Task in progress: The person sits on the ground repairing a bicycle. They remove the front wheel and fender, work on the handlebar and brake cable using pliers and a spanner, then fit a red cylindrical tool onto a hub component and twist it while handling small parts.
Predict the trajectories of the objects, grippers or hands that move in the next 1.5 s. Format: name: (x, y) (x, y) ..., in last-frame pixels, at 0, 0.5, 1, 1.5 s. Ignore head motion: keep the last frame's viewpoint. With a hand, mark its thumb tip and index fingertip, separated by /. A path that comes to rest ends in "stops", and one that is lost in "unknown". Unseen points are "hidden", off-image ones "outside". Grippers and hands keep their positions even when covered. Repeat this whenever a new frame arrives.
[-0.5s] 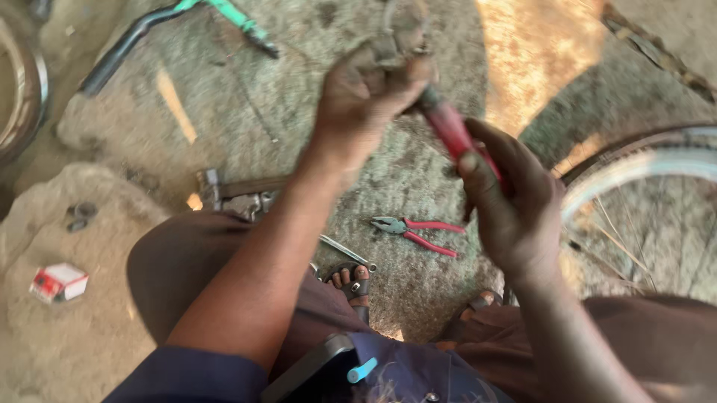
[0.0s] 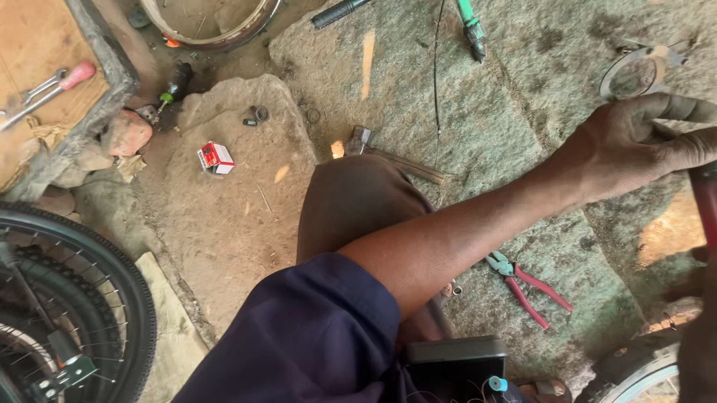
red cylindrical tube with threaded metal end: (708, 210) outside outside outside
left hand: (707, 152)/(711, 121) (704, 136)/(709, 112) (716, 146)/outside outside
right hand: outside/(680, 268) outside/(710, 278) outside/(714, 275) outside/(701, 256)

